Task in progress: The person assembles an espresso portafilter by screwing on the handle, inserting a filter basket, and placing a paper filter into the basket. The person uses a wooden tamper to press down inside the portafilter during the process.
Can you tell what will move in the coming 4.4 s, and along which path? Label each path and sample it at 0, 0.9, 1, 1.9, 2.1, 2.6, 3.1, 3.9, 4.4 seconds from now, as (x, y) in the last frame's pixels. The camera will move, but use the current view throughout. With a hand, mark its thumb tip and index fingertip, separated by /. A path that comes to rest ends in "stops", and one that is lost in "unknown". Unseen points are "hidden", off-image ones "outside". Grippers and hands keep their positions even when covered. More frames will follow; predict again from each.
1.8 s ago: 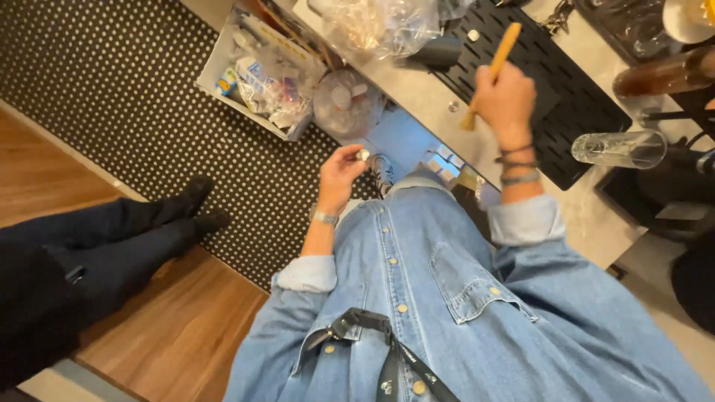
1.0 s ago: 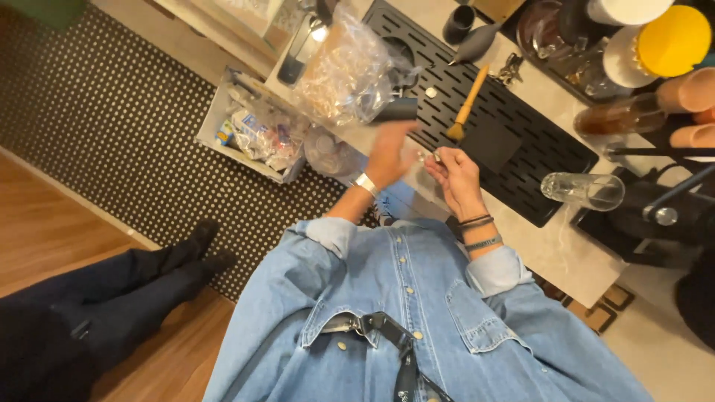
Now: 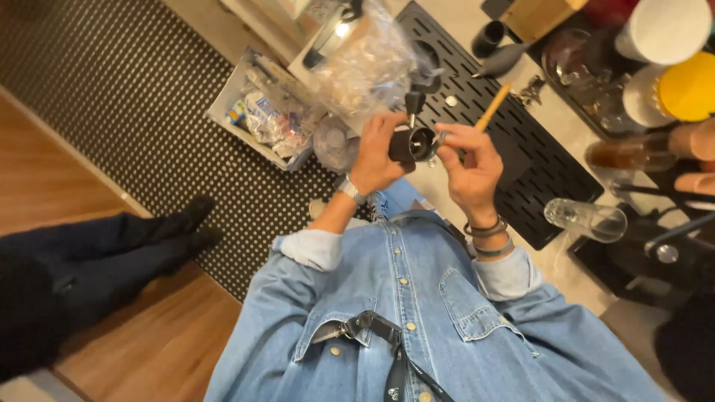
black cylindrical grinder body with crank handle: (411, 145) (361, 178) (354, 181) (379, 179) (380, 180) (372, 189) (354, 179) stops
metal cone burr: (439, 137) (362, 181) (359, 181) (383, 180) (384, 179) hidden hidden hidden hidden
small flat metal washer: (433, 158) (433, 158) hidden hidden hidden (369, 194) (351, 185) stops
left hand: (409, 163)/(410, 118) (388, 181)/(353, 150) (380, 182)/(349, 155) (399, 186)/(371, 153) (398, 182)/(367, 152) (388, 187)/(363, 163) (371, 171)/(338, 154) (369, 175)/(334, 154) (362, 171)/(335, 155)
right hand: (437, 146)/(447, 139) (369, 208)/(371, 178) (395, 192)/(399, 172) (433, 165)/(439, 162) (414, 169)/(415, 171) (374, 195)/(372, 197) (357, 187)/(360, 186) (360, 186)/(357, 187) (364, 187)/(364, 184)

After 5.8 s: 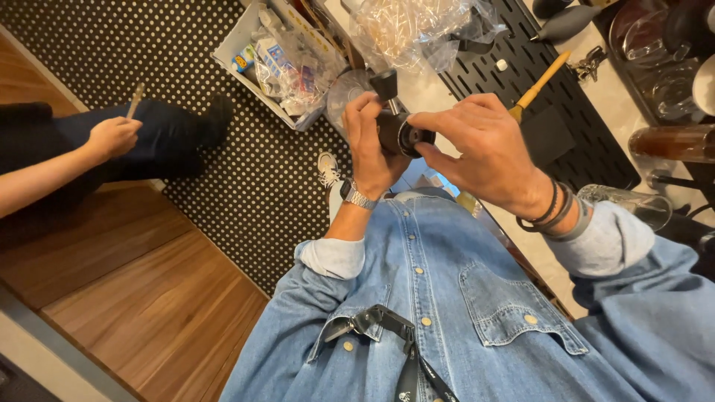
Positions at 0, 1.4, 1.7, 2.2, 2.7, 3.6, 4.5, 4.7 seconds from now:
black cylindrical grinder body with crank handle: (402, 133) (392, 141) (396, 144) (402, 135) (403, 138) (401, 126) (389, 114) (383, 121)
small flat metal washer: (413, 136) hidden (399, 144) (408, 135) (409, 138) hidden hidden hidden
left hand: (412, 130)/(386, 103) (406, 143)/(382, 113) (411, 156)/(384, 121) (421, 142)/(391, 110) (416, 143)/(388, 111) (401, 143)/(396, 98) (379, 128)/(374, 87) (379, 138)/(367, 94)
right hand: (424, 138)/(414, 122) (409, 143)/(414, 140) (470, 94)/(460, 95) (500, 66)/(502, 63) (500, 52)/(502, 49) (427, 134)/(415, 128) (410, 122)/(408, 108) (408, 127)/(400, 117)

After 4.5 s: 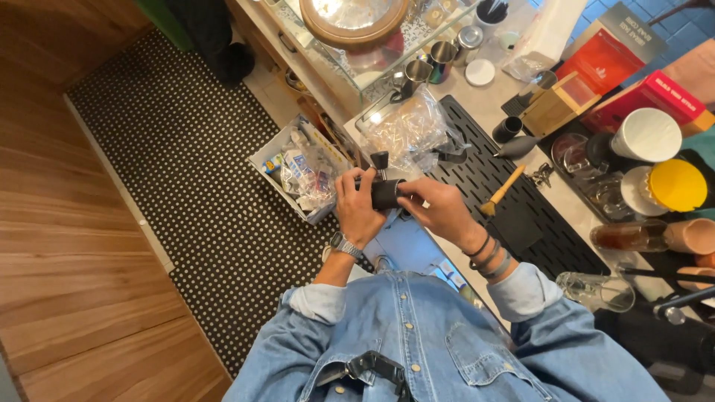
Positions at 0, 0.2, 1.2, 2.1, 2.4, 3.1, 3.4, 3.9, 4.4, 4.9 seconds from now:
black cylindrical grinder body with crank handle: (387, 194) (382, 199) (342, 191) (282, 163) (285, 156) (287, 179) (296, 151) (302, 164) (310, 163) (317, 153)
left hand: (378, 205)/(375, 174) (378, 213)/(370, 178) (342, 194)/(329, 166) (284, 174)/(268, 137) (289, 171)/(275, 132) (289, 203)/(322, 173) (309, 180)/(307, 133) (306, 190)/(326, 158) (311, 189)/(332, 158) (315, 177)/(329, 141)
right hand: (402, 197)/(399, 187) (400, 200)/(394, 192) (359, 191)/(354, 184) (290, 162)/(291, 154) (291, 158)/(294, 146) (291, 173)/(291, 174) (307, 153)/(302, 137) (309, 165)/(305, 159) (317, 165)/(316, 157) (331, 158)/(329, 147)

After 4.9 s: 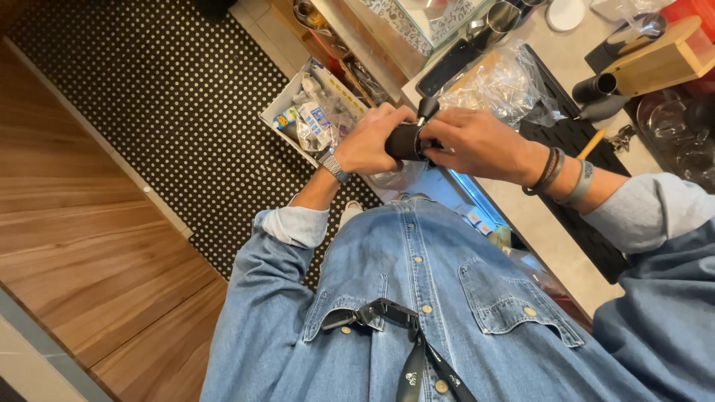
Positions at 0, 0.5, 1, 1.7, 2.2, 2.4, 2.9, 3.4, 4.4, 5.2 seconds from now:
black cylindrical grinder body with crank handle: (407, 142) (405, 126) (406, 132) (398, 142) (390, 141) (396, 136) (422, 147) (426, 166) (429, 152) (437, 147)
left hand: (402, 168)/(416, 124) (398, 146)/(402, 98) (395, 145)/(401, 101) (376, 146)/(397, 111) (379, 149)/(387, 109) (386, 145)/(391, 105) (416, 178)/(436, 129) (417, 189)/(450, 151) (428, 177)/(456, 134) (431, 174)/(450, 126)
right hand: (429, 149)/(429, 138) (421, 129)/(428, 118) (420, 128)/(434, 140) (412, 146)/(419, 150) (406, 154)/(418, 149) (408, 144)/(422, 145) (440, 154)/(442, 145) (448, 162)/(439, 162) (451, 151)/(439, 160) (458, 156)/(461, 141)

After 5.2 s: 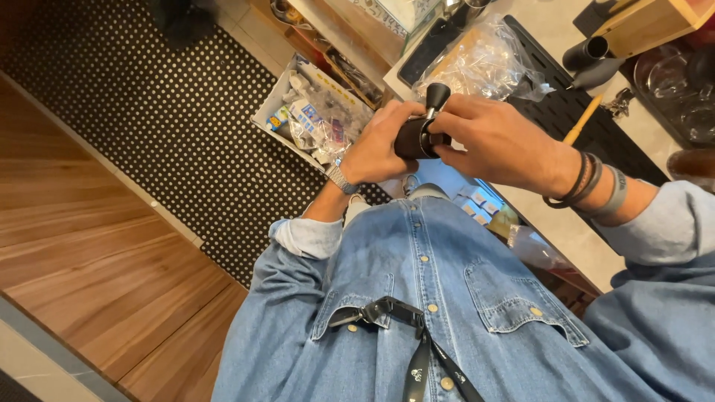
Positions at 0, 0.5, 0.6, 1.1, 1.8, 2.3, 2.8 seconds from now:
black cylindrical grinder body with crank handle: (417, 138) (414, 132) (413, 132) (403, 131) (400, 115) (404, 119) (418, 116)
left hand: (415, 166)/(429, 115) (413, 155)/(414, 103) (409, 153)/(410, 102) (392, 140)/(397, 98) (387, 128)/(387, 86) (391, 127)/(393, 88) (397, 124)/(410, 84)
right hand: (438, 146)/(439, 130) (440, 141)/(439, 127) (439, 142)/(438, 129) (430, 139)/(427, 127) (427, 124)/(419, 112) (432, 122)/(433, 114) (438, 119)/(445, 130)

